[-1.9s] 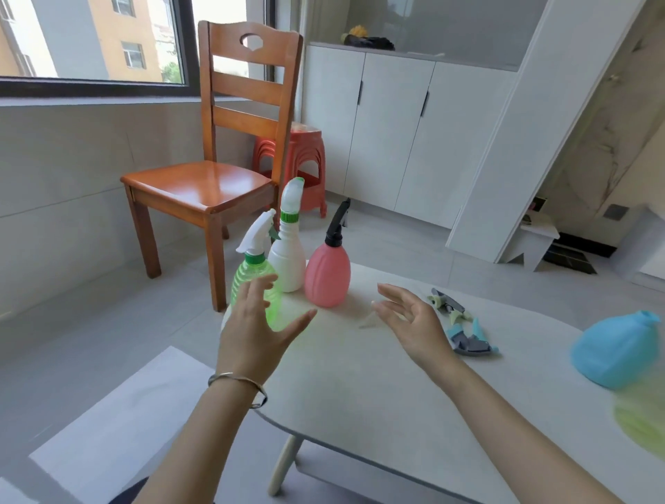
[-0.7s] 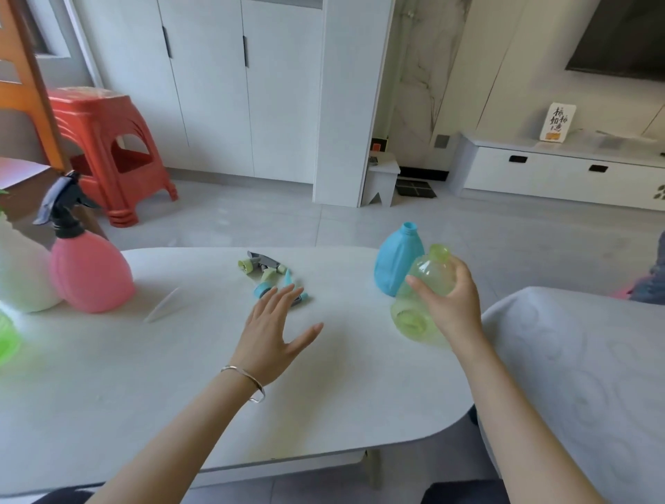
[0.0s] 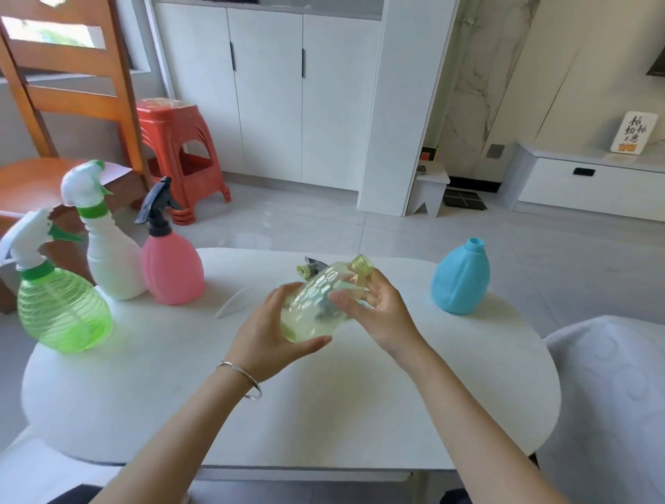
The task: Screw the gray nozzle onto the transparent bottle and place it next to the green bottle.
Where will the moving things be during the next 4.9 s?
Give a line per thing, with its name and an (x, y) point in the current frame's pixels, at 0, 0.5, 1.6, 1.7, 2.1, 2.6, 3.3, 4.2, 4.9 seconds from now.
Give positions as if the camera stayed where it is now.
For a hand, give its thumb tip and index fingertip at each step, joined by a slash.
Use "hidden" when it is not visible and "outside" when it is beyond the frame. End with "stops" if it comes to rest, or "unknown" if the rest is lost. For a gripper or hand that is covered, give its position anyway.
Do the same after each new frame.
transparent yellowish bottle: (322, 301) (222, 270) (246, 274) (250, 281) (252, 285) (243, 282) (303, 300) (301, 300) (294, 295)
gray nozzle with pale green trigger: (313, 268) (313, 268) (374, 244) (394, 250) (428, 265) (422, 263) (403, 270) (401, 255) (401, 266)
left hand: (332, 340)/(307, 287) (245, 312)/(221, 270) (267, 315)/(242, 267) (269, 318)/(246, 270) (267, 319)/(243, 274) (260, 316)/(231, 273) (306, 338)/(296, 284) (284, 286)/(301, 288) (288, 306)/(281, 277)
right hand: (329, 294)/(340, 269) (325, 264)/(338, 263) (367, 248)/(375, 247) (388, 254)/(389, 255) (427, 267)/(421, 260) (418, 266)/(415, 261) (379, 264)/(376, 257) (369, 262)/(371, 247) (369, 269)/(374, 259)

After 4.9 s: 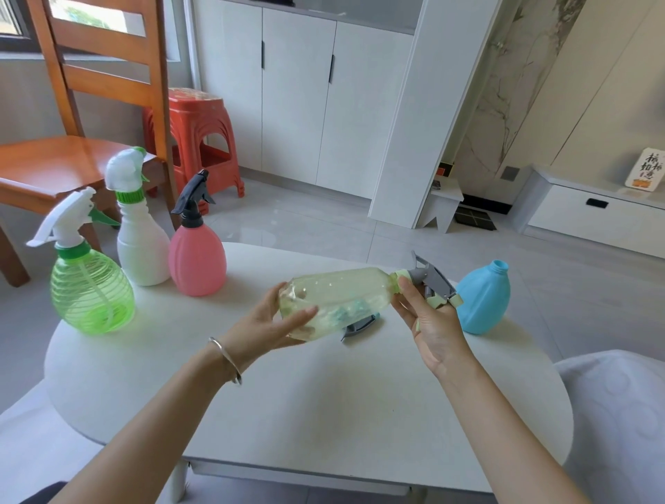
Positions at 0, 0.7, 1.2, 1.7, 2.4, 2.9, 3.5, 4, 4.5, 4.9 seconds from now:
transparent yellowish bottle: (335, 301) (330, 304) (330, 310) (331, 298) (329, 300) (315, 289) (210, 260) (153, 271) (147, 295) (152, 296)
gray nozzle with pale green trigger: (431, 282) (422, 285) (421, 287) (421, 285) (422, 276) (409, 250) (288, 178) (183, 160) (162, 210) (157, 213)
left hand: (320, 311)/(308, 280) (322, 341)/(301, 270) (302, 292)/(309, 283) (322, 319)/(303, 268) (312, 308)/(312, 282) (305, 323)/(289, 273) (223, 311)/(168, 253) (50, 261)/outside (107, 305)/(68, 269) (116, 302)/(77, 267)
right hand: (398, 281)/(403, 272) (393, 284)/(396, 275) (388, 285)/(394, 277) (396, 280)/(395, 273) (391, 275)/(387, 264) (379, 265)/(370, 259) (198, 227)/(223, 240) (128, 275)/(172, 233) (133, 311)/(165, 266) (142, 311)/(167, 262)

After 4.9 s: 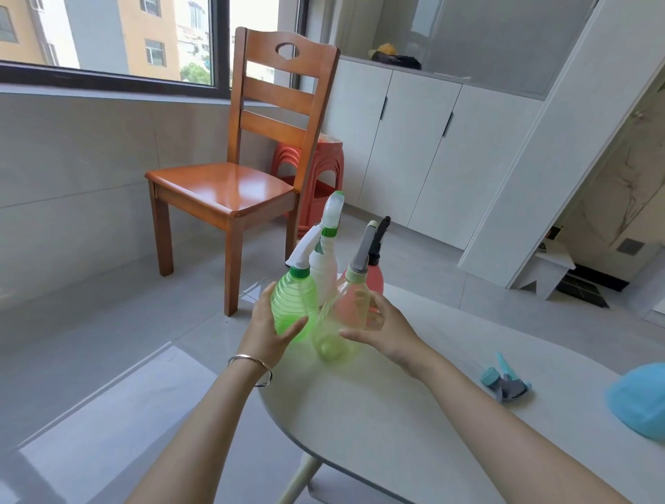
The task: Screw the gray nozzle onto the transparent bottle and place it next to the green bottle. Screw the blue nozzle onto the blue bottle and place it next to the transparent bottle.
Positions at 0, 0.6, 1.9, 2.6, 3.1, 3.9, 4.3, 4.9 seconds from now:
blue bottle: (639, 402) (639, 402) (639, 402) (579, 356) (449, 310) (441, 323) (440, 330) (470, 358)
gray nozzle with blue trigger: (506, 382) (506, 382) (506, 382) (506, 382) (504, 384) (590, 379) (609, 376) (569, 370)
left hand: (307, 318)/(279, 281) (313, 312)/(274, 273) (571, 407)/(529, 336) (571, 375)/(527, 340) (466, 306)/(461, 302) (459, 305)/(449, 307) (454, 313)/(451, 317) (494, 334)/(476, 339)
right hand: (339, 333)/(352, 292) (344, 334)/(357, 291) (655, 389)/outside (605, 364)/(612, 357) (514, 404)/(514, 362) (596, 353)/(592, 364) (615, 366)/(607, 364) (565, 373)/(564, 355)

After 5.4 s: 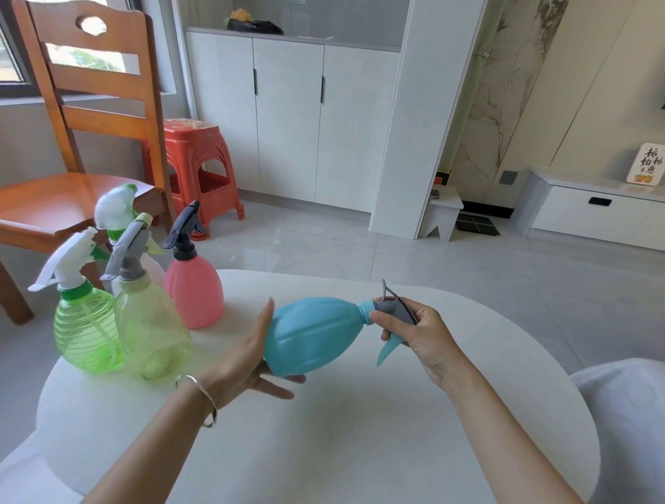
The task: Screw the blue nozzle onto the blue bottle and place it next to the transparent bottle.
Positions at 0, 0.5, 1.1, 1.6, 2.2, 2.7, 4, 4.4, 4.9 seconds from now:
blue bottle: (314, 335) (321, 322) (315, 339) (313, 327) (308, 334) (304, 329) (135, 336) (21, 385) (64, 404)
gray nozzle with blue trigger: (393, 315) (400, 312) (393, 317) (392, 317) (387, 317) (385, 318) (160, 212) outside (53, 318)
left hand: (279, 301)/(308, 314) (297, 329)/(297, 287) (291, 316)/(304, 308) (307, 349)/(293, 298) (301, 339)/(297, 312) (303, 355)/(283, 302) (146, 397)/(106, 305) (35, 437)/outside (88, 442)/(32, 373)
right hand: (369, 313)/(370, 304) (379, 308)/(379, 299) (370, 316)/(369, 308) (369, 313)/(368, 306) (364, 317)/(363, 310) (363, 310)/(363, 310) (148, 331)/(175, 283) (15, 393)/(56, 335) (54, 421)/(95, 360)

